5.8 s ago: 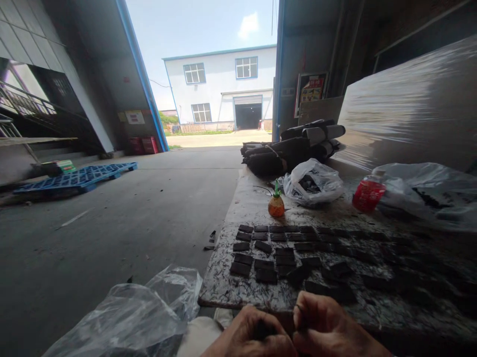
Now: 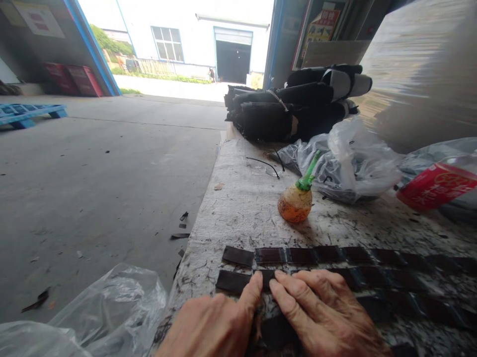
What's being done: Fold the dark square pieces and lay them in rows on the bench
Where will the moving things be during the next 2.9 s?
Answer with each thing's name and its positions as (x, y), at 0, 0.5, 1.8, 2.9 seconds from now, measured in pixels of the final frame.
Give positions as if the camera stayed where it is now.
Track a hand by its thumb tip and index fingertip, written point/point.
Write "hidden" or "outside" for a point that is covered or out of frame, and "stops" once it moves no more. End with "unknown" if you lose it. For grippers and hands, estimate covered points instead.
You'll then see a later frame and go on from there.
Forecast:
dark square piece: hidden hidden (269, 320) (282, 328)
bunch of dark fabric pieces: hidden (244, 319) (249, 330) (247, 329)
left hand: (232, 326)/(256, 275) (252, 316)/(265, 300) outside/(274, 282) (264, 346)/outside
right hand: (297, 304)/(273, 286) (295, 309)/(270, 286) (275, 331)/(274, 336) (303, 330)/(299, 334)

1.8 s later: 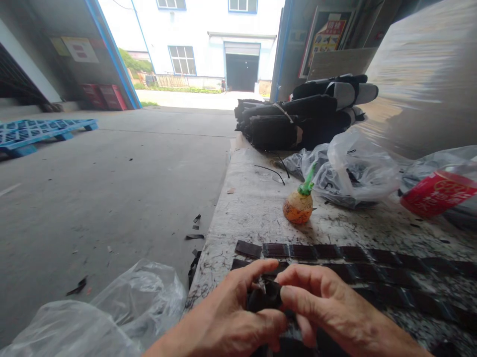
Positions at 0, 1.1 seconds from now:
dark square piece: (273, 292) (283, 298)
left hand: (279, 327)/(277, 268) (269, 307)/(261, 320)
right hand: (277, 297)/(276, 303) (299, 302)/(296, 304)

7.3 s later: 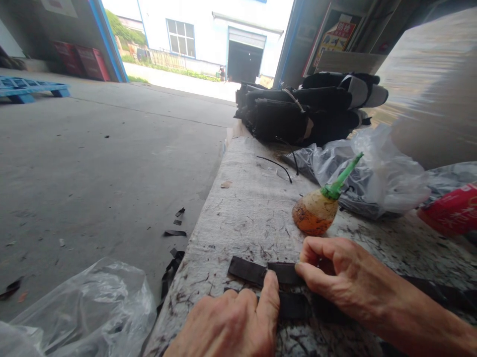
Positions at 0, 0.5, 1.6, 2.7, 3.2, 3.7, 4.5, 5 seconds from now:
left hand: (245, 321)/(274, 273) (246, 319)/(274, 276) (252, 327)/(275, 274) (244, 325)/(271, 285) (239, 305)/(269, 298) (234, 306)/(273, 301) (244, 282)/(272, 284) (279, 292)/(267, 273)
right hand: (304, 270)/(317, 282) (303, 269)/(313, 283) (292, 258)/(293, 270) (299, 262)/(296, 271) (296, 266)/(297, 271) (293, 267)/(295, 271) (302, 254)/(294, 254) (284, 228)/(281, 222)

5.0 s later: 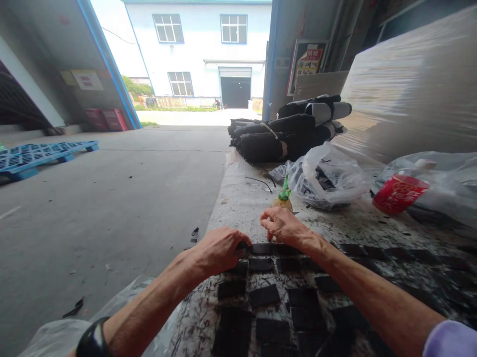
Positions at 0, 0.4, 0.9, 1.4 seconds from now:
bunch of dark fabric pieces: (241, 251) (217, 281) (249, 316) outside
right hand: (258, 222)/(259, 220) (285, 232)/(289, 241) outside outside

